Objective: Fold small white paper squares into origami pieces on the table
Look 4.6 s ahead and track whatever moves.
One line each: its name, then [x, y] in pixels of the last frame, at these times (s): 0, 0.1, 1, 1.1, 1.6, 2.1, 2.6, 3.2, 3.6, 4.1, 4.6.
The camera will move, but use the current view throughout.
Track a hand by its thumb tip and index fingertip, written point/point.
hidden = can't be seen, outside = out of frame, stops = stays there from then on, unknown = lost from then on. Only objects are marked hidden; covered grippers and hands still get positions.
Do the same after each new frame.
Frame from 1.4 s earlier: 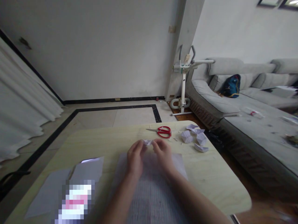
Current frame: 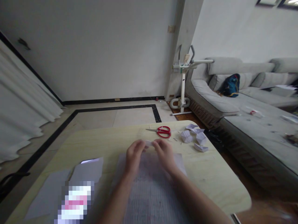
left hand: [145, 142]/[145, 143] [147, 144]/[148, 147] [147, 143]/[148, 148] [148, 143]/[148, 149] [147, 143]/[148, 149] [144, 143]/[147, 150] [149, 149]/[150, 143] [151, 149]/[150, 144] [151, 148]/[151, 144] [151, 147]/[152, 145] [149, 146]/[152, 144]
right hand: [153, 142]/[152, 146] [152, 143]/[152, 147] [148, 145]/[150, 151] [148, 146]/[149, 151] [149, 144]/[150, 149] [153, 143]/[152, 150] [154, 142]/[159, 151] [151, 144]/[151, 146] stops

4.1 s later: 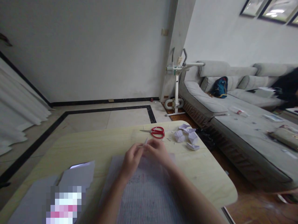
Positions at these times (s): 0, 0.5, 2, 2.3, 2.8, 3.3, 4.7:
right hand: [144, 144]/[146, 147] [145, 145]/[145, 148] [151, 148]/[145, 139] [149, 147]/[147, 138] [148, 147]/[148, 147] [147, 146]/[144, 146] [145, 145]/[145, 143]

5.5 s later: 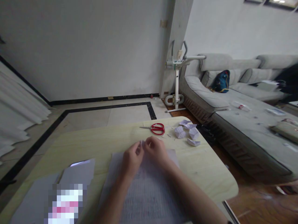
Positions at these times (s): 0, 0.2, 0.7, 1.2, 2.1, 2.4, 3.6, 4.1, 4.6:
left hand: [143, 146]/[144, 145] [142, 146]/[144, 147] [142, 144]/[144, 143] [143, 142]/[145, 144] [140, 143]/[141, 140] [138, 142]/[139, 140] [141, 145]/[143, 141] [144, 146]/[145, 147] [144, 144]/[144, 145]
right hand: [146, 144]/[146, 147] [147, 145]/[147, 147] [146, 145]/[145, 146] [146, 142]/[147, 143] [146, 144]/[146, 147] [146, 143]/[145, 146] [146, 139]/[145, 140] [194, 141]/[194, 138] [189, 145]/[189, 141]

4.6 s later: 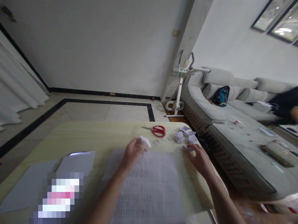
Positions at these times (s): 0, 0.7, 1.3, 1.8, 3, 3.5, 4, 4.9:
small white paper origami piece: [146, 141] [143, 142] [149, 144] [153, 145] [157, 150] [158, 150] [159, 151] [157, 150]
folded white paper origami boat: [189, 149] [164, 160] [163, 159] [163, 157] [163, 154] [163, 154] [164, 155] [159, 151]
left hand: [146, 143]/[145, 144] [142, 140]/[142, 141] [149, 145]/[151, 144] [149, 150]/[156, 148] [157, 154]/[161, 153] [156, 154]/[161, 153] [156, 152]/[159, 150] [154, 151]/[156, 151]
right hand: [187, 151]/[187, 148] [163, 161]/[159, 159] [163, 161]/[159, 154] [163, 159]/[161, 151] [160, 155]/[160, 143] [160, 155]/[160, 144] [159, 158]/[161, 145] [159, 156]/[161, 147]

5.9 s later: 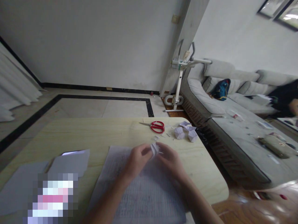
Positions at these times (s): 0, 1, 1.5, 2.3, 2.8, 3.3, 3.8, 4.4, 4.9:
small white paper origami piece: [154, 149] [152, 147] [156, 147] [154, 149] [155, 149] [155, 148] [153, 150] [155, 152] [162, 149]
folded white paper origami boat: [156, 149] [154, 148] [158, 149] [156, 150] [157, 150] [156, 150] [156, 153] [159, 154] [167, 152]
left hand: [155, 150]/[157, 148] [152, 149]/[151, 150] [155, 150]/[154, 143] [153, 150]/[154, 145] [156, 150]/[156, 145] [152, 146]/[152, 143] [152, 146]/[152, 143] [152, 146]/[152, 146] [150, 145]/[152, 146]
right hand: [156, 155]/[155, 144] [151, 158]/[152, 144] [156, 152]/[155, 142] [156, 151]/[155, 149] [156, 150]/[155, 150] [160, 151]/[159, 149] [156, 157]/[152, 151] [154, 156]/[155, 152] [164, 152]/[165, 148]

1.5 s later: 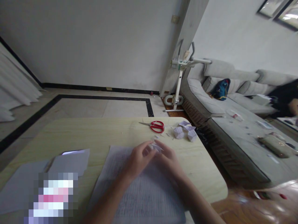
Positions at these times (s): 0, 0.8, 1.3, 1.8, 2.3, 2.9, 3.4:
small white paper origami piece: [155, 147] [154, 148] [155, 148] [154, 147] [153, 150] [155, 151] [162, 148]
folded white paper origami boat: [157, 148] [156, 150] [156, 150] [156, 150] [155, 152] [158, 153] [166, 151]
left hand: [155, 149]/[153, 143] [153, 150]/[154, 145] [155, 150]/[155, 145] [152, 145]/[151, 143] stops
right hand: [156, 151]/[154, 142] [156, 150]/[154, 149] [155, 150]/[154, 150] [159, 150]/[158, 149] [156, 157]/[151, 150] [153, 155]/[154, 152] [164, 152]/[164, 148]

